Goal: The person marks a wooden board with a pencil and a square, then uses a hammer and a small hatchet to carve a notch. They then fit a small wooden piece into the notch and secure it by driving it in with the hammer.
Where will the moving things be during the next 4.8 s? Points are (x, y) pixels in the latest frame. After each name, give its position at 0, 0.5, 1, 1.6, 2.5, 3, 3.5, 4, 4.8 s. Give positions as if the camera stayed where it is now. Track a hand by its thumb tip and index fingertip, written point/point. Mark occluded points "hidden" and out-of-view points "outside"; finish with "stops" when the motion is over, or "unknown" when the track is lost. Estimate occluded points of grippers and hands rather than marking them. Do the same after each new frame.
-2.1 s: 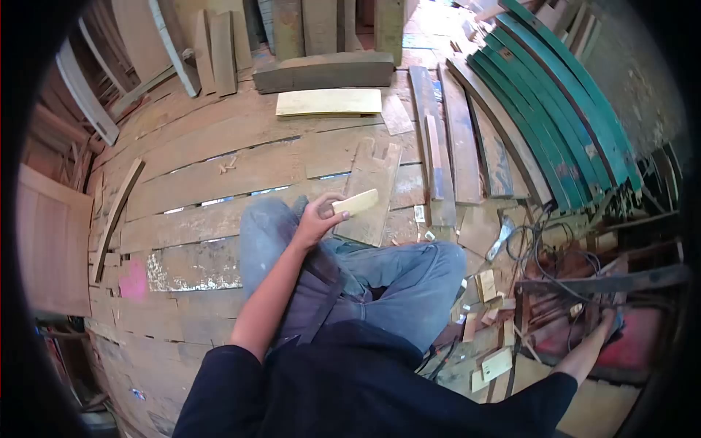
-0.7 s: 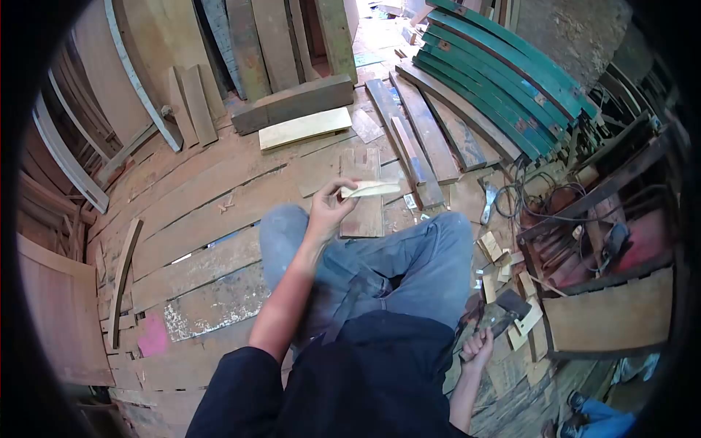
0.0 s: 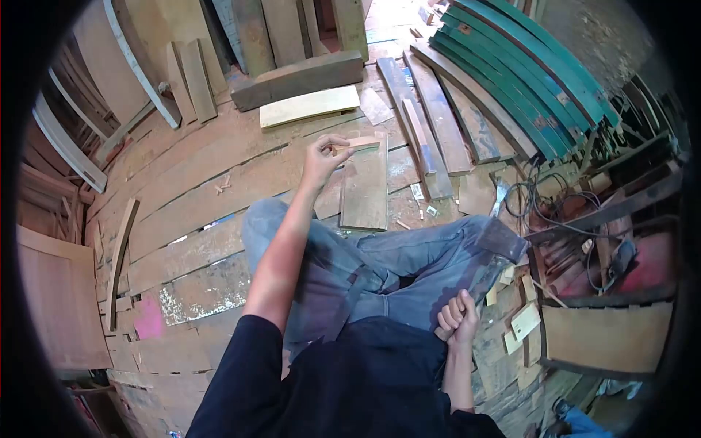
small hatchet with dark handle: (486, 263) (437, 215) (376, 176) (373, 181) (375, 185) (385, 186) (365, 189) (366, 188) (409, 141)
pale wooden block: (357, 146) (356, 175) (354, 177) (352, 177) (354, 178) (353, 179) (338, 181) (343, 178) (354, 177)
left hand: (351, 152)/(348, 144) (352, 178)/(349, 170) (353, 180)/(353, 175) (353, 181)/(352, 175) (350, 180)/(349, 175) (351, 182)/(351, 175) (345, 183)/(344, 178) (350, 183)/(351, 179) (350, 181)/(349, 176)
right hand: (470, 289)/(465, 309) (423, 246)/(426, 263) (372, 200)/(377, 212) (371, 203)/(377, 215) (371, 210)/(377, 223) (378, 207)/(380, 222) (367, 218)/(371, 223) (367, 216)/(368, 223) (380, 165)/(383, 181)

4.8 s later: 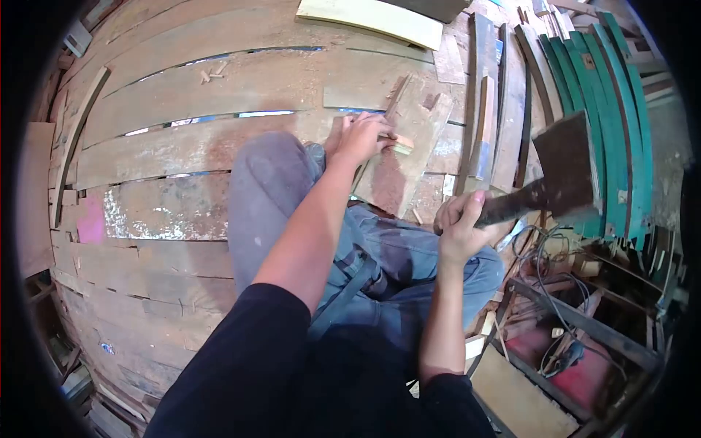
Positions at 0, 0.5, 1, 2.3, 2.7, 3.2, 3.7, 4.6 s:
small hatchet with dark handle: (531, 195) (425, 172) (473, 188) (452, 180) (447, 168) (440, 175) (424, 167) (413, 163)
pale wooden block: (398, 142) (394, 143) (412, 149) (389, 139) (389, 139) (399, 140) (402, 140) (390, 137)
left hand: (390, 145)/(392, 137) (385, 143)/(390, 137) (414, 157)/(429, 141) (257, 88)/(255, 89) (368, 112)/(375, 96) (388, 138)/(392, 131) (391, 141)/(395, 133) (393, 143)/(395, 134)
right hand: (474, 192)/(463, 213) (404, 201)/(404, 218) (447, 203)/(440, 221) (432, 196)/(429, 210) (424, 194)/(422, 211) (417, 203)/(413, 221) (402, 201)/(394, 213) (396, 200)/(392, 204)

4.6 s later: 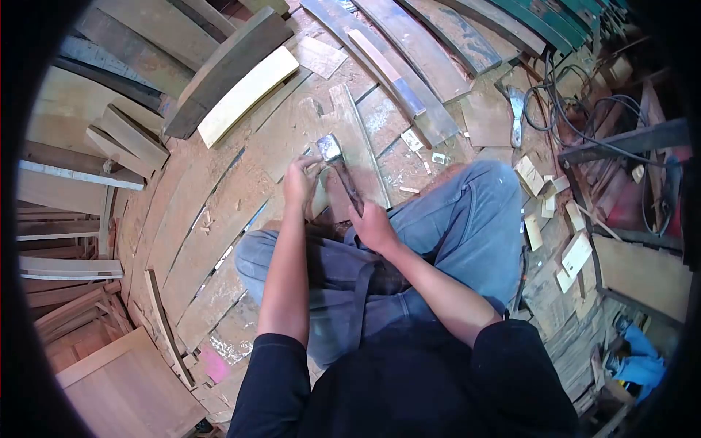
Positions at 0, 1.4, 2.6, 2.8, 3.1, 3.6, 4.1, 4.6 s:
small hatchet with dark handle: (340, 170) (341, 163) (355, 136) (384, 153) (400, 148) (392, 152) (378, 158) (385, 152)
pale wooden block: (314, 166) (324, 160) (329, 159) (327, 159) (325, 161) stops
small wooden wedge: hidden hidden (338, 155) (343, 147) (321, 144) (229, 187) (232, 214) hidden
left hand: (321, 167)/(318, 160) (317, 168)/(316, 160) (330, 167)/(324, 153) (349, 161)/(346, 146) (325, 145)/(330, 135) (236, 186)/(237, 178) (227, 218)/(227, 217) (257, 199)/(260, 183)
right hand: (352, 207)/(357, 210) (350, 199)/(360, 214) (356, 176)/(368, 200) (381, 189)/(389, 211) (390, 177)/(394, 196) (388, 180)/(393, 197) (378, 183)/(384, 201) (377, 191)/(385, 210)

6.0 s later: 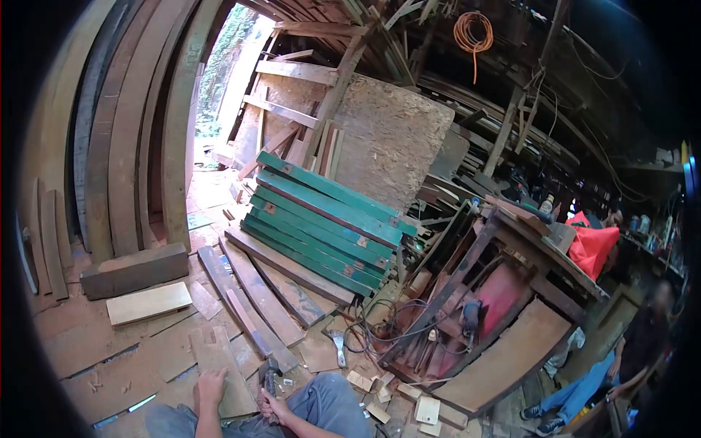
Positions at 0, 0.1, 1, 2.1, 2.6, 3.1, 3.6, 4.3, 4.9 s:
small hatchet with dark handle: (271, 376) (269, 374) (237, 373) (235, 368) (243, 350) (234, 369) (301, 345) (315, 347) (316, 355)
small wooden wedge: hidden hidden hidden hidden hidden hidden hidden (269, 367) (106, 378)
left hand: (224, 381)/(226, 373) (219, 381)/(220, 373) (215, 378)/(211, 371) (216, 378)/(212, 371) (216, 378)/(211, 370) (216, 378)/(211, 370) (229, 365)/(225, 358) (270, 372)/(265, 362) (110, 382)/(102, 374)
right hand: (262, 388)/(265, 401) (263, 389)/(265, 401) (244, 396)/(253, 403) (239, 393)/(247, 402) (240, 378)/(249, 388) (239, 394)/(246, 401) (300, 364)/(305, 376) (313, 357)/(311, 367) (315, 358)/(314, 367)

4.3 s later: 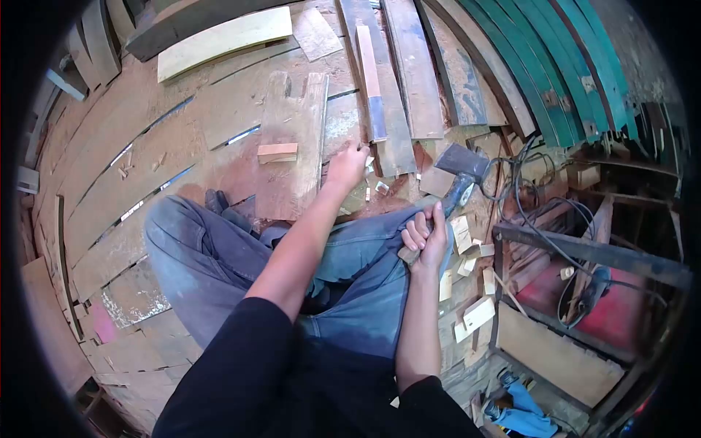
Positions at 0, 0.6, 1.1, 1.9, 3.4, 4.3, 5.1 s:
small hatchet with dark handle: (457, 189) (450, 201) (449, 197) (442, 185) (291, 172) (291, 172) (291, 150)
small wooden wedge: (368, 160) (128, 166) (151, 171) (154, 163) stops
left hand: (364, 170)/(366, 150) (131, 172)/(124, 163) (151, 179)/(147, 167) (130, 174)/(122, 167) (261, 158)/(268, 148) (263, 163)/(263, 153) (257, 166)/(259, 155)
right hand: (443, 203)/(430, 217) (445, 204)/(431, 218) (447, 199)/(433, 212) (444, 195)/(431, 210) (291, 218)/(303, 234) (289, 211)/(298, 229) (285, 202)/(292, 220)

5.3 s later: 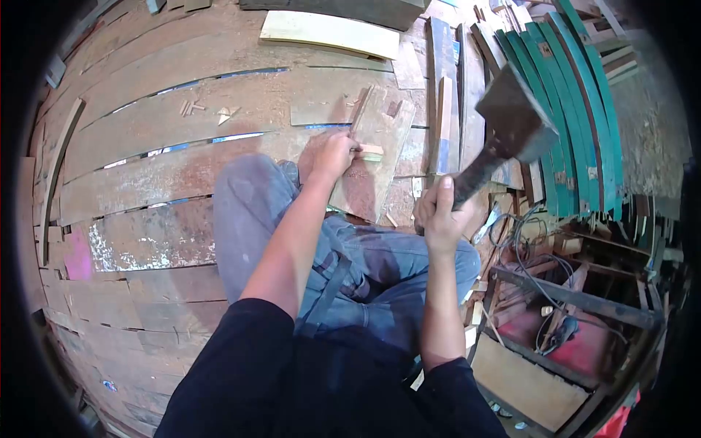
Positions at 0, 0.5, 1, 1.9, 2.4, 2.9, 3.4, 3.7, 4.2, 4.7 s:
small hatchet with dark handle: (491, 155) (394, 176) (509, 152) (394, 175) (472, 135) (394, 174) (463, 180) (455, 193) (457, 194) (451, 203)
small wooden wedge: hidden hidden hidden hidden hidden hidden (389, 160) (396, 154) (414, 138) (180, 148)
left hand: (358, 155)/(361, 150) (353, 157)/(360, 149) (353, 153)/(362, 150) (357, 157)/(363, 150) (357, 155)/(360, 150) (353, 155)/(359, 149) (367, 160)/(370, 147) (387, 170)/(394, 159) (405, 139)/(416, 130) (182, 148)/(180, 142)
right hand: (446, 178)/(436, 198) (381, 208)/(384, 223) (463, 167)/(451, 189) (380, 207)/(384, 224) (431, 164)/(425, 181) (379, 202)/(380, 217) (448, 198)/(442, 210) (440, 205)/(436, 219) stops

